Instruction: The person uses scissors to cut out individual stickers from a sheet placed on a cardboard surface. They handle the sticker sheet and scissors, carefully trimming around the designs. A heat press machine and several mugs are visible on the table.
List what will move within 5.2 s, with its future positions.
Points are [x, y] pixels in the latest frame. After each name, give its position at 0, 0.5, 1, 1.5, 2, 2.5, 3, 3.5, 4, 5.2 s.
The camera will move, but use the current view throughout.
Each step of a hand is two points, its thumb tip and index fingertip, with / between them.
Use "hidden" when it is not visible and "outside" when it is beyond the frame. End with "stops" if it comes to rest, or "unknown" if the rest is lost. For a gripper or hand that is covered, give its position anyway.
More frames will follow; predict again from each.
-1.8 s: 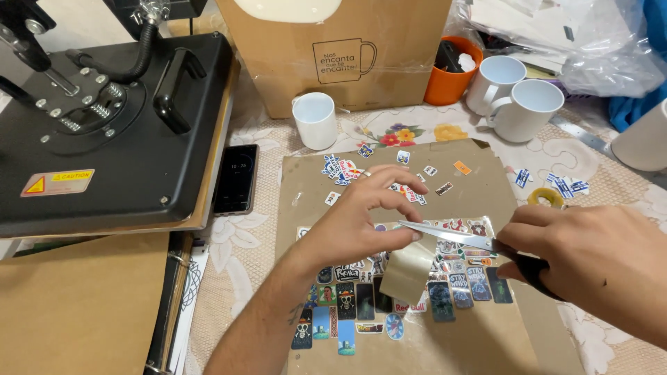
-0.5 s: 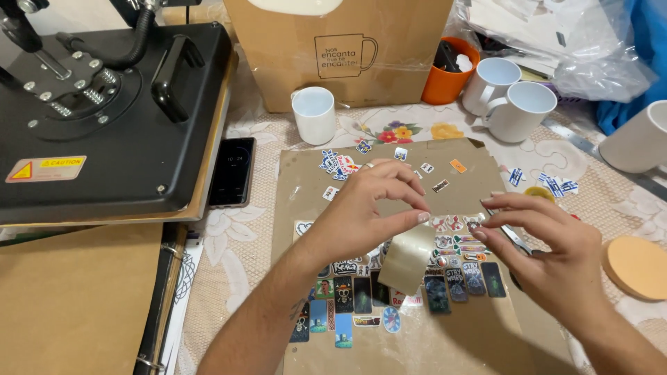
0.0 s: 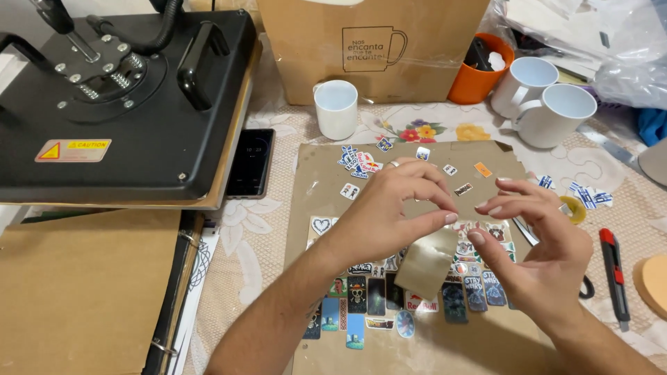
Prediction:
black-handled scissors: [528, 234] [540, 254] [542, 255] [554, 256] [537, 272] [558, 268] [529, 249] [523, 250] [522, 254] [596, 227]
left hand: [455, 217]/[455, 216] [456, 218]/[454, 219] [455, 218]/[454, 222] [455, 219]/[454, 222] [458, 219]/[455, 221] [456, 218]/[453, 222] [457, 220]/[456, 222] [456, 219]/[454, 222] [456, 217]/[455, 221] [443, 225]/[463, 160]
right hand: [476, 230]/[495, 217] [544, 273]/[540, 245] [545, 281]/[546, 249] [561, 283]/[562, 247] [533, 322]/[539, 277] [555, 314]/[557, 271] [515, 293]/[517, 254] [515, 295]/[519, 258] [520, 293]/[519, 255] [570, 253]/[595, 234]

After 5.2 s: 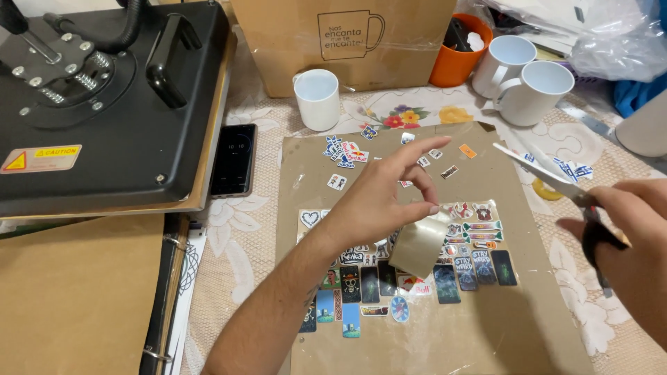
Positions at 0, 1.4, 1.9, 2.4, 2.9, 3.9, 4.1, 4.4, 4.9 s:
black-handled scissors: [579, 198] [553, 258] stops
wide roll of clear packing tape: [418, 246] [415, 250] [415, 249] [415, 247] [419, 246] [433, 257] [434, 258] [439, 257] [457, 250]
left hand: [432, 207]/[449, 140] [435, 205]/[450, 140] [436, 206]/[451, 140] [437, 207]/[452, 140] [434, 204]/[452, 139] [446, 212]/[458, 139] [447, 216]/[459, 141] [449, 226]/[462, 144] [455, 222]/[470, 146]
right hand: [555, 226]/[579, 206] [461, 210]/[476, 214] [461, 210]/[469, 208] [464, 215]/[488, 206] [421, 259]/[413, 239] [423, 298]/[417, 283] [422, 301]/[415, 284] [425, 304]/[424, 294] [446, 294]/[443, 286]

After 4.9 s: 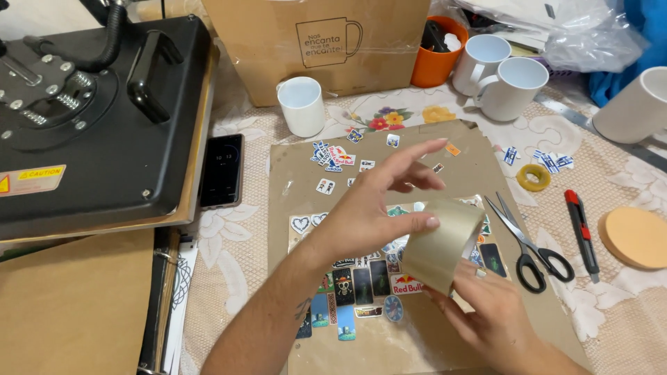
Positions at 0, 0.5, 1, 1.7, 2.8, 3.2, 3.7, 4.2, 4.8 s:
wide roll of clear packing tape: [442, 246] [569, 167] [567, 140] [586, 132] stops
thin strip of clear tape: hidden [413, 173] [419, 178] [455, 187] [469, 178] [458, 187] [449, 187] [447, 189] [442, 191]
left hand: [434, 219]/[443, 143] [412, 177]/[416, 166] [419, 182]/[423, 172] [430, 193]/[436, 187] [407, 177]/[393, 135] [428, 194]/[444, 204] [425, 204]/[431, 202] [420, 192]/[413, 142] [414, 198]/[427, 177]
right hand: [435, 291]/[431, 282] [557, 191]/[573, 185] [555, 139]/[568, 133] [473, 193]/[483, 174] [492, 170]/[498, 170] [487, 186]/[489, 179] [472, 196]/[472, 194] [466, 221]/[479, 191] [460, 199]/[470, 186]

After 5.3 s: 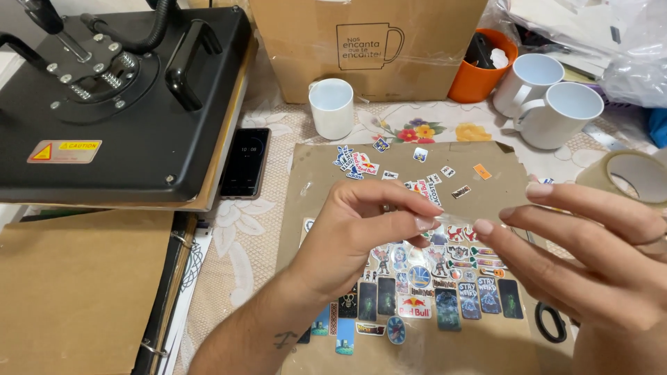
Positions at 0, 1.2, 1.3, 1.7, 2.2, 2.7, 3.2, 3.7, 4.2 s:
black-handled scissors: [548, 315] [548, 315] [548, 315] [548, 315] [550, 284] [552, 285] [575, 266] [484, 310] [477, 307]
thin strip of clear tape: [455, 220] [463, 216] [463, 215] [459, 205] [451, 249] [445, 282] [440, 307] [469, 274] [461, 262]
left hand: [427, 223]/[436, 212] [445, 220]/[446, 204] [445, 218]/[444, 202] [434, 208]/[433, 198] [426, 325]/[435, 238] outside/[405, 372] [433, 324]/[433, 312] [453, 276]/[447, 268] [444, 262]/[439, 261]
right hand: [497, 253]/[479, 228] [483, 222]/[494, 218] [482, 216]/[494, 217] [539, 204]/[565, 144] [567, 317]/[571, 281] [560, 324]/[563, 294] [568, 313]/[568, 266] [452, 362]/[457, 318] [441, 345]/[456, 312]

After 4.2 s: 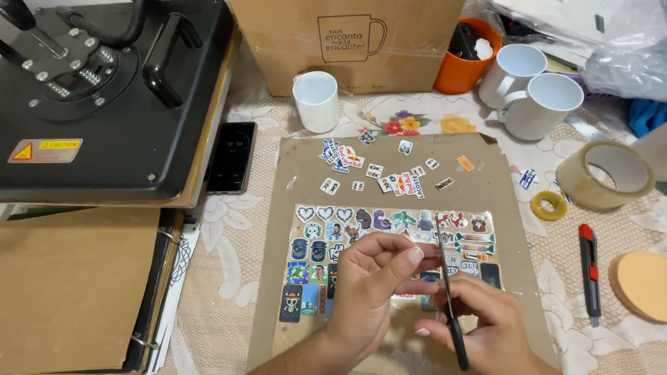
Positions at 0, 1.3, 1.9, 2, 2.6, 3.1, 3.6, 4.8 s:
black-handled scissors: [448, 294] [443, 273] [441, 272] [492, 260] [531, 250] stops
thin strip of clear tape: [434, 251] [425, 240] [390, 240] [345, 231] [285, 211] [300, 221] [354, 278] [358, 312]
small blue MTV logo sticker: [366, 138] [366, 138] [366, 138] [366, 138] [366, 138] [363, 133] [380, 284] [375, 337]
left hand: [417, 252]/[413, 251] [423, 242]/[416, 234] [381, 246]/[368, 225] [330, 246]/[317, 220] [283, 228]/[252, 194] [298, 236]/[274, 211] [354, 316]/[305, 238] [367, 335]/[332, 313]
right hand: [416, 330]/[432, 299] [440, 275]/[452, 279] [440, 289]/[451, 277] [493, 289]/[496, 261] [447, 185]/[448, 175] [364, 135]/[366, 131] [394, 289]/[389, 286] [396, 331]/[387, 325]

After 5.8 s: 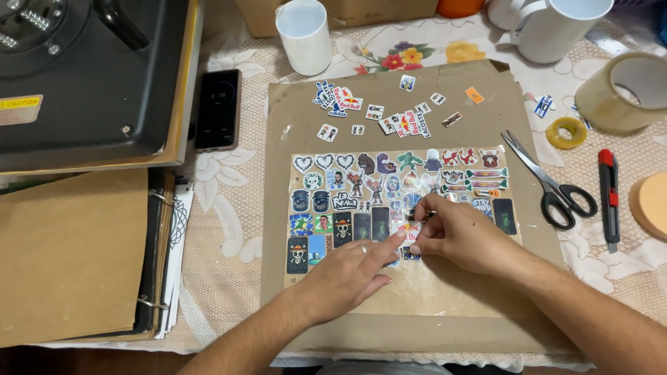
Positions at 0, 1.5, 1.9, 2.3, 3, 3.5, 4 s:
black-handled scissors: [548, 184] [547, 181] [560, 192] [441, 257] [444, 251] [437, 235] [438, 236]
thin strip of clear tape: [402, 235] [367, 251] [376, 230] [410, 214] [418, 208] [411, 204] [414, 201]
small blue MTV logo sticker: [411, 253] [406, 235] stops
left hand: [388, 282]/[400, 236] [366, 264]/[368, 247] [368, 235]/[374, 223] [407, 220]/[408, 213] [409, 212]/[413, 207] [412, 216]/[398, 201] [400, 209]/[407, 194]
right hand: [412, 247]/[420, 227] [563, 211]/[558, 178] [546, 230]/[553, 188] [418, 302]/[437, 273] [417, 279]/[443, 271] [426, 247]/[446, 245] [436, 239]/[451, 244]

